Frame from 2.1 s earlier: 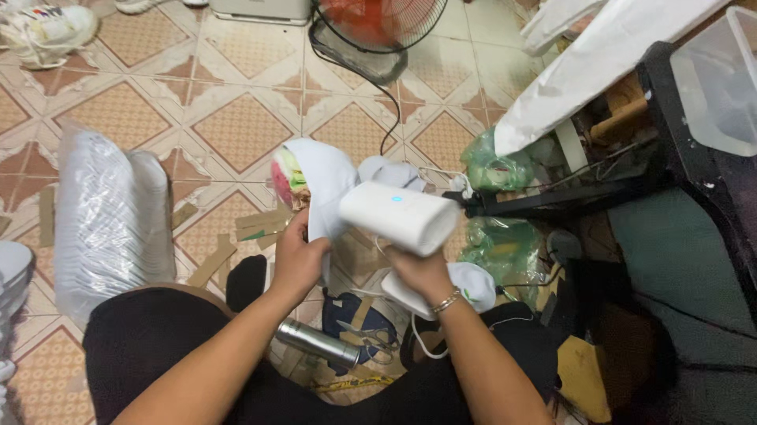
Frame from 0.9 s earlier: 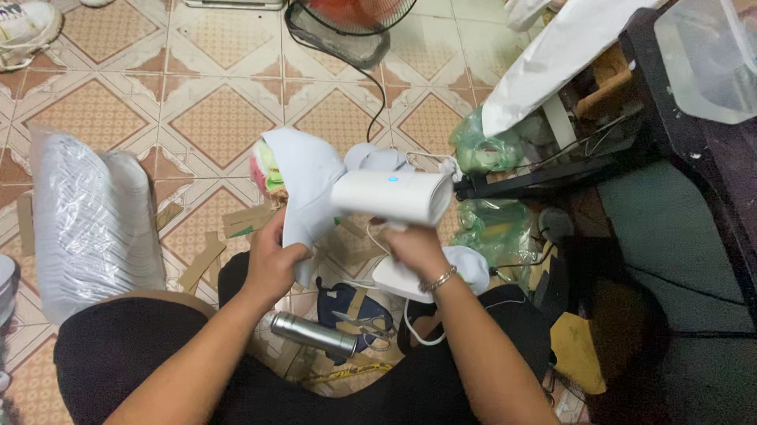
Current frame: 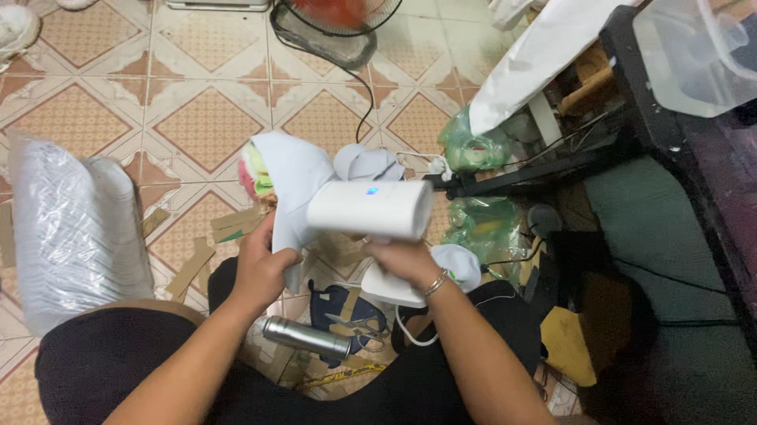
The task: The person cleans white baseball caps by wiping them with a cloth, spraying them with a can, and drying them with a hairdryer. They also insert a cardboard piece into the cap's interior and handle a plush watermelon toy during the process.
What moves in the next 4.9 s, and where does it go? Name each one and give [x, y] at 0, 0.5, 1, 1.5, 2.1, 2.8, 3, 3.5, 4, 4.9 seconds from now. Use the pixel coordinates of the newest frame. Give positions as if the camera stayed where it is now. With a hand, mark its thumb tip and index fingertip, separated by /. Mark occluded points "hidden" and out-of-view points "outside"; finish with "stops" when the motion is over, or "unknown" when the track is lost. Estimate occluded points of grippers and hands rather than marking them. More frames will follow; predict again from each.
white cap with green sprout logo: [292, 187] [259, 197] [233, 210] [259, 178] [375, 328] [357, 390] [397, 372] [457, 312] [293, 302] [305, 216]
white handheld dryer: [373, 215] [411, 206] [349, 245] hidden hidden [337, 229] stops
plush watermelon toy: [251, 169] hidden hidden hidden [274, 250] [272, 335] outside outside outside outside
bunch of brown and green cloths: [264, 191] [262, 278] [252, 282] [293, 325] outside [369, 416] outside outside outside outside
left hand: [294, 255]/[299, 216] [240, 233]/[241, 202] [203, 241]/[214, 220] [221, 225]/[240, 194] outside/[358, 339] outside/[356, 417] outside outside [338, 420]/[340, 363] [286, 230]/[292, 215]
right hand: [368, 247]/[365, 237] [385, 218]/[398, 204] [357, 267]/[362, 248] [338, 222]/[337, 209] [446, 402]/[435, 347] [412, 396]/[405, 416] [445, 365]/[433, 368] [574, 331]/[540, 301] [323, 383]/[299, 364] [388, 239]/[384, 233]

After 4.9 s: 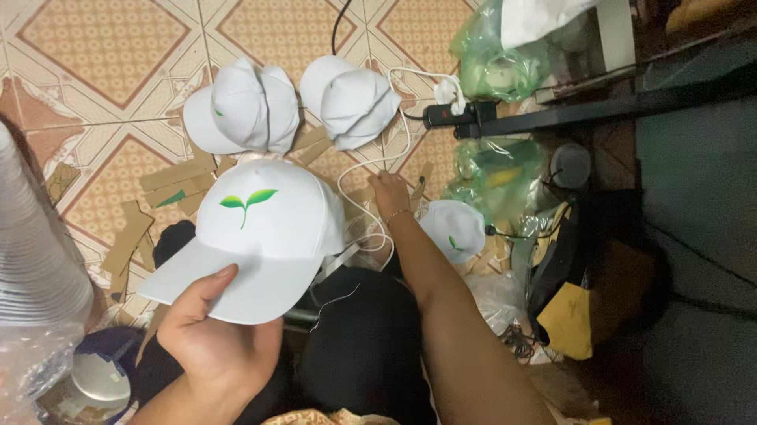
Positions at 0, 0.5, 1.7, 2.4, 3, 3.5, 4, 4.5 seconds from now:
white cap with green sprout logo: [254, 236] [236, 235] outside outside outside outside outside outside
brown cardboard strip: hidden [438, 196] outside outside [336, 405] outside outside outside
left hand: [223, 272]/[234, 232] [280, 328]/[288, 303] outside outside outside outside outside outside
right hand: [376, 190]/[370, 182] [426, 206]/[439, 198] outside outside [404, 379]/[387, 357] [356, 421]/[347, 396] [353, 415]/[338, 392] outside/[296, 422]

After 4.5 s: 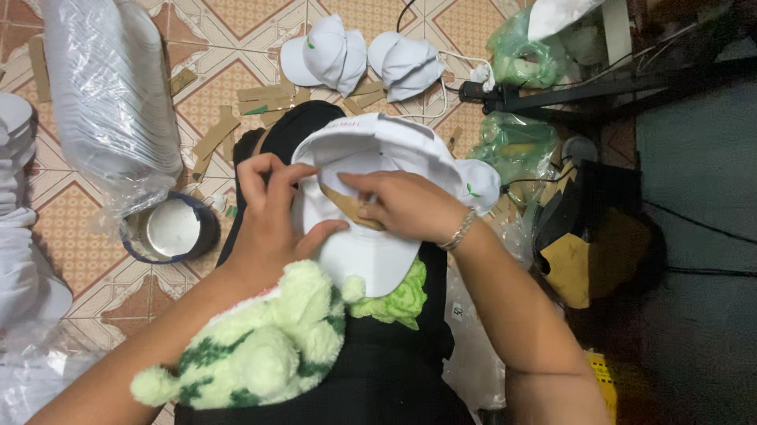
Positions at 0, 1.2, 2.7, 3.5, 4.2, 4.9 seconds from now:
white cap with green sprout logo: [370, 195] [366, 199] [361, 212] [375, 211] [371, 203] [204, 178]
bunch of brown and green cloths: [393, 301] [393, 301] [393, 301] [393, 301] [393, 301] [355, 257]
brown cardboard strip: [349, 207] [349, 224] [365, 231] [376, 229] hidden hidden
left hand: [338, 226]/[306, 171] [326, 214]/[304, 181] [309, 197]/[302, 155] [355, 247]/[365, 201] [409, 295]/[404, 202] [87, 237]/[155, 143]
right hand: [361, 216]/[348, 196] [352, 224]/[337, 196] [423, 216]/[397, 191] [397, 248]/[386, 232] [404, 247]/[427, 208] [334, 317]/[314, 273]

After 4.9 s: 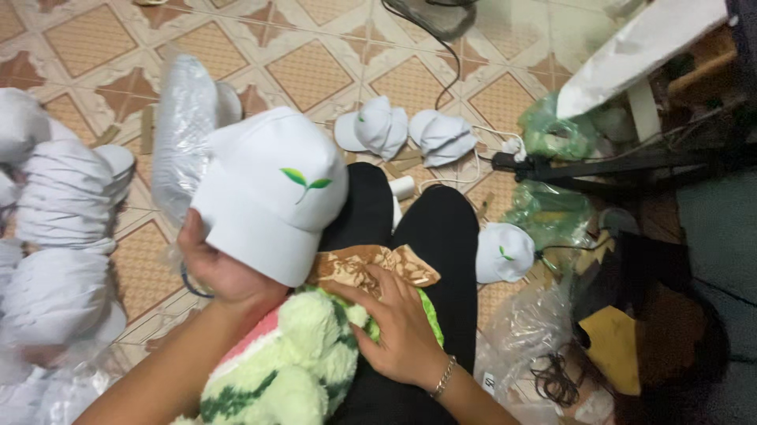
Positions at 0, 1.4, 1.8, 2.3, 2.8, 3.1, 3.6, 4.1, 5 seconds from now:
white cap with green sprout logo: [272, 191] [306, 117] [283, 85] [339, 67] [349, 92] [344, 91] [344, 87] [356, 87] [397, 79]
silver spray can: hidden hidden [334, 255] [435, 198] [414, 212] [422, 199] [414, 202] [402, 208] [425, 191]
bunch of brown and green cloths: [378, 283] [340, 310] stops
left hand: [190, 219]/[242, 164] [272, 170]/[297, 154] [264, 158]/[271, 135] [306, 140]/[316, 121] [306, 145]/[325, 134] [310, 153]/[321, 135] [318, 163]/[330, 141] [321, 163]/[338, 141] [357, 185]/[370, 143]
right hand: [355, 332]/[342, 289] [293, 232]/[297, 210] [326, 233]/[342, 199] [468, 178]/[481, 140] [422, 197]/[460, 169] [416, 191]/[455, 167] [397, 183]/[424, 155] [392, 183]/[417, 151] [408, 160]/[438, 136]

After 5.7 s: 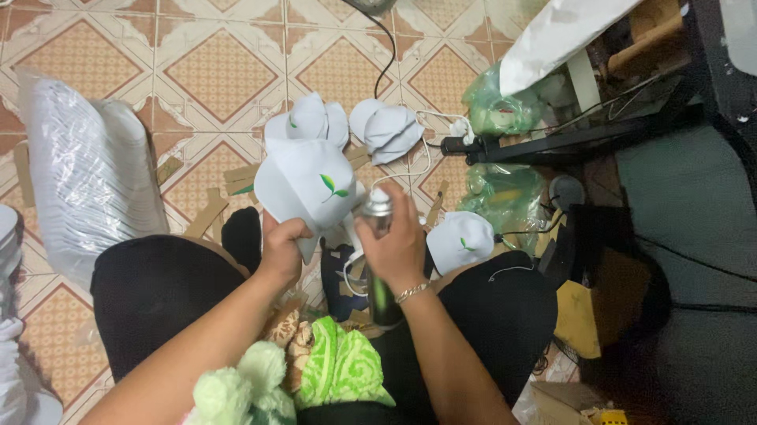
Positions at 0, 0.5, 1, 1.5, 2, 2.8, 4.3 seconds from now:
white cap with green sprout logo: [305, 189] [282, 194] [313, 227] [359, 196] [372, 92] [374, 106] [374, 106]
silver spray can: [381, 254] [365, 242] [336, 307] [304, 239] [304, 239] [304, 239] hidden
white cap with green sprout logo: [460, 241] [460, 241] [460, 241] [460, 241] [460, 241] [460, 232] [444, 238]
left hand: [302, 229]/[298, 197] [283, 226]/[279, 198] [283, 236]/[297, 222] [283, 216]/[279, 202] [309, 228]/[315, 210] [355, 236]/[366, 225] [290, 417]/[259, 218]
right hand: [354, 224]/[376, 187] [350, 234]/[372, 201] [327, 264]/[333, 247] [415, 166]/[394, 165] [400, 99]/[391, 91] [456, 246]/[461, 259] [451, 246]/[449, 260]

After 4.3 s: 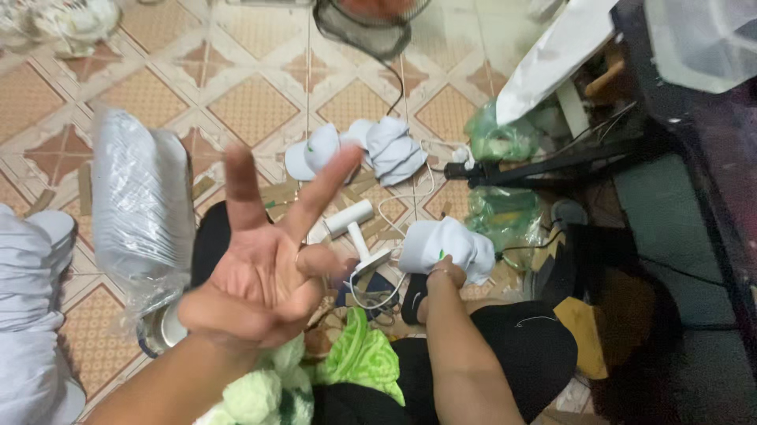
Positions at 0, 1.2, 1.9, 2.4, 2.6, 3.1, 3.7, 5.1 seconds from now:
plush watermelon toy: [248, 396] [248, 396] [248, 396] [248, 396] outside [298, 373] [356, 305] [172, 190]
bunch of brown and green cloths: [355, 358] [355, 358] [355, 358] [355, 358] [355, 358] hidden hidden [289, 333]
white cap with green sprout logo: [440, 246] [347, 315] [331, 221] [271, 170] [270, 182] [375, 250] outside [108, 363]
left hand: [260, 314]/[245, 158] [385, 368]/[381, 275] [253, 190]/[229, 172] [278, 216]/[282, 208] [278, 227]/[281, 218] [321, 302]/[327, 299] [307, 379]/[295, 330] [102, 351]/[13, 308]
right hand: [450, 257]/[448, 270] outside/[337, 329] [396, 260]/[397, 248] [283, 298]/[322, 255] outside outside/[371, 324] [370, 323]/[401, 277] [297, 380]/[301, 316]

